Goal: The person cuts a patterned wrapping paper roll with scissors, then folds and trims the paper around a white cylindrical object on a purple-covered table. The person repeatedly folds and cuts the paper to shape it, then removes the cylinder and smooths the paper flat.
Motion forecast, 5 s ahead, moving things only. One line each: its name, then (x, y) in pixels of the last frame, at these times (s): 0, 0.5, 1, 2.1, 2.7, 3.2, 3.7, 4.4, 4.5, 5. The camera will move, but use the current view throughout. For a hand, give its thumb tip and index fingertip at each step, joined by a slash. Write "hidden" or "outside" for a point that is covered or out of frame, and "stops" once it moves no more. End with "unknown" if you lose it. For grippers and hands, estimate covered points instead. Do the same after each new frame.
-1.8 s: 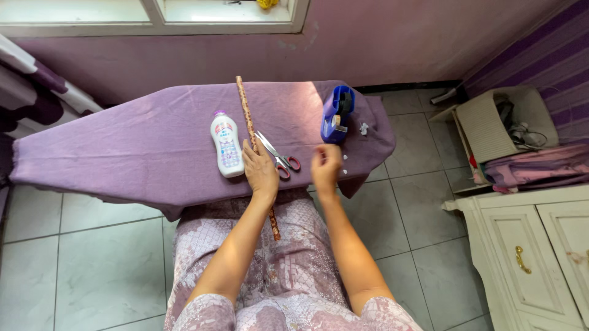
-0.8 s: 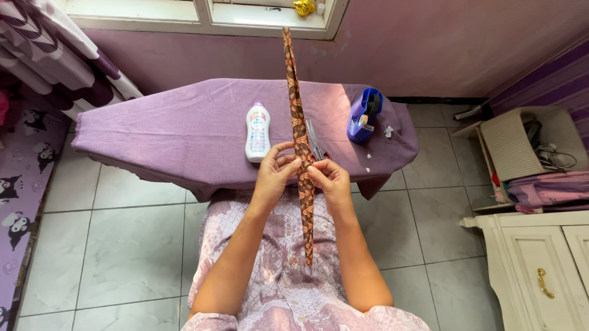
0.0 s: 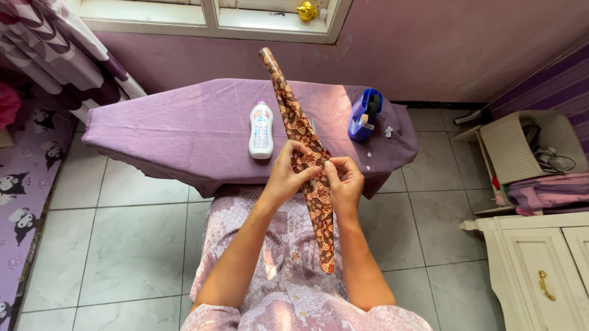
brown patterned wrapping paper: (309, 154) (317, 152) (318, 149) (297, 152) (286, 154) (283, 157) (276, 159) (270, 161) (262, 161) (266, 167)
left hand: (316, 168)/(306, 155) (312, 171)/(305, 163) (299, 175)/(296, 171) (266, 161)/(262, 157) (253, 164)/(246, 157) (232, 161)/(235, 157) (221, 164)/(220, 165) (210, 159)/(212, 167) (199, 158)/(206, 170) (211, 161)/(217, 173)
right hand: (328, 163)/(329, 163) (349, 160)/(350, 161) (362, 157)/(364, 156) (355, 158)/(356, 157) (345, 155)/(346, 154) (342, 147)/(343, 146) (329, 145)/(330, 142) (325, 135)/(323, 146) (329, 134)/(325, 143) (307, 151)/(316, 123)

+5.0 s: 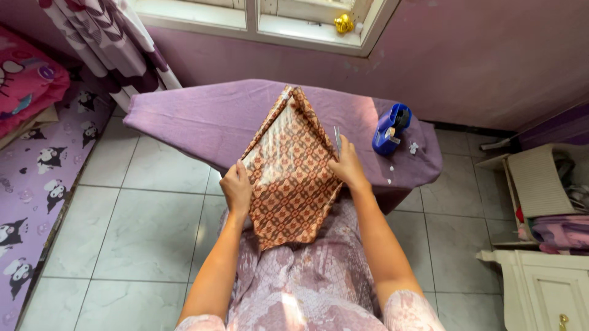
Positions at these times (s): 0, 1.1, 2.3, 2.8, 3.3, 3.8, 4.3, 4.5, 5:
brown patterned wrapping paper: (289, 171) (269, 184) (283, 166) (289, 58) (269, 110) (255, 140) (261, 139) stops
left hand: (238, 159)/(242, 171) (219, 132)/(213, 139) (250, 124)/(246, 128) (211, 17)/(209, 15) (213, 134)/(216, 127) (205, 160)/(204, 148) (214, 152)/(210, 149) (212, 150)/(214, 149) (215, 163)/(215, 170)
right hand: (330, 160)/(343, 134) (309, 137)/(312, 142) (323, 131)/(332, 104) (369, 49)/(375, 45) (322, 131)/(325, 122) (304, 148)/(307, 148) (311, 144)/(309, 146) (313, 139)/(311, 142) (317, 141)/(316, 148)

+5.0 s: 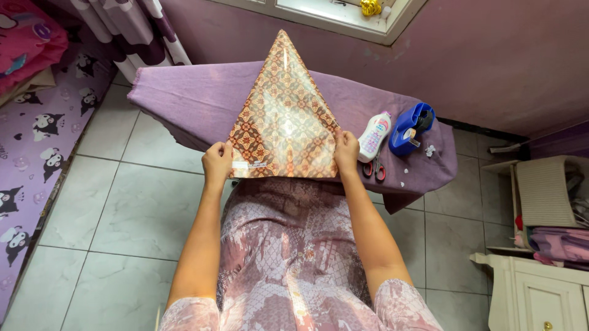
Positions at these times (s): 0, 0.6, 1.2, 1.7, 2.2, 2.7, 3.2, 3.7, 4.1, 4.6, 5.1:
brown patterned wrapping paper: (283, 121) (284, 126) (288, 133) (299, 127) (292, 146) (295, 167) (281, 166) (288, 173) (286, 175) (283, 185) (294, 174)
left hand: (229, 143)/(228, 150) (230, 151)/(229, 156) (240, 180)/(240, 168) (242, 164)/(245, 164) (211, 145)/(243, 144) (244, 162)/(248, 145) (234, 175)/(227, 150) (241, 160)/(243, 150) (239, 167)/(239, 156) (247, 140)/(259, 142) (253, 158)/(249, 141)
right hand: (337, 130)/(334, 137) (336, 149)/(339, 148) (341, 173)/(340, 165) (352, 153)/(345, 154) (337, 183)/(337, 160) (350, 153)/(330, 158) (334, 158)/(332, 153) (341, 146)/(327, 149) (331, 153)/(334, 150) (325, 165)/(322, 159) (333, 142)/(337, 136)

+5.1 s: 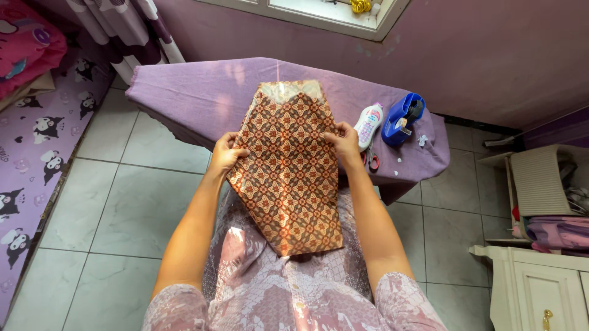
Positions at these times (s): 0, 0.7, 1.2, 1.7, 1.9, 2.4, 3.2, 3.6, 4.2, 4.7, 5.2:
brown patterned wrapping paper: (288, 165) (280, 177) (280, 171) (278, 169) (280, 165) (283, 156) (300, 115) (309, 101) (313, 99) (316, 102) (323, 94)
left hand: (248, 151)/(244, 135) (240, 138)/(242, 123) (229, 118)/(232, 111) (230, 122)/(236, 93) (224, 86)/(236, 89) (233, 82)/(229, 77) (250, 41)/(249, 32) (269, 28)/(264, 19) (260, 14)/(262, 31) (254, 10)/(250, 6) (240, 26)/(242, 28)
right hand: (325, 133)/(329, 128) (336, 123)/(326, 125) (324, 122)/(330, 122) (328, 122)/(331, 110) (326, 114)/(327, 100) (333, 92)/(331, 86) (344, 82)/(347, 77) (353, 65)/(355, 60) (357, 63)/(356, 53) (356, 62)/(357, 54) (369, 65)/(372, 60)

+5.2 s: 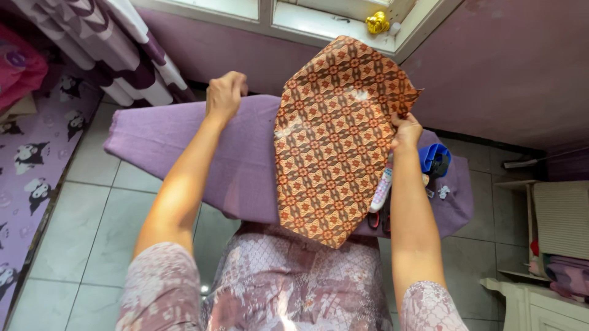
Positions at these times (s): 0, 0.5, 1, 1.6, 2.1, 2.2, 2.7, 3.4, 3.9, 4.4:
brown patterned wrapping paper: (337, 140) (333, 182) (331, 184) (330, 185) (316, 161) (314, 154) (324, 147) (325, 146) (327, 128) (331, 112)
left hand: (241, 78)/(244, 79) (258, 206)/(276, 189) (251, 129)/(263, 113) (186, 66)/(160, 56) (289, 76)/(282, 62) (286, 63)/(277, 54) (274, 54)/(268, 51) (282, 55)/(267, 56) (291, 63)/(279, 68) (296, 83)/(292, 84)
right hand: (392, 113)/(397, 106) (360, 122)/(354, 110) (359, 130)/(354, 118) (365, 133)/(361, 122) (365, 123)/(364, 113) (366, 120)/(367, 109) (377, 113)/(379, 103) (378, 111)/(378, 98) (383, 103)/(386, 97) (400, 102)/(410, 97)

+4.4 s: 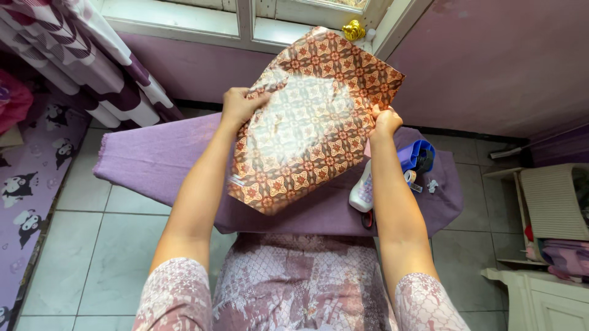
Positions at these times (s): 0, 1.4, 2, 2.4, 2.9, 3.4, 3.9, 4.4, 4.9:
brown patterned wrapping paper: (311, 121) (274, 184) (265, 187) (256, 194) (265, 187) (283, 188) (266, 195) stops
left hand: (274, 96)/(270, 98) (237, 212)/(232, 199) (328, 188)/(318, 178) (314, 141)/(311, 141) (303, 105)/(294, 110) (294, 90)/(293, 92) (180, 139)/(176, 154) (346, 234)/(350, 222) (399, 289)/(401, 261)
right hand: (377, 106)/(386, 100) (318, 210)/(326, 205) (322, 245)/(322, 251) (317, 266)/(321, 272) (314, 266)/(321, 278) (318, 271)/(322, 271) (323, 227)/(333, 215) (358, 232)/(354, 223) (405, 255)/(404, 245)

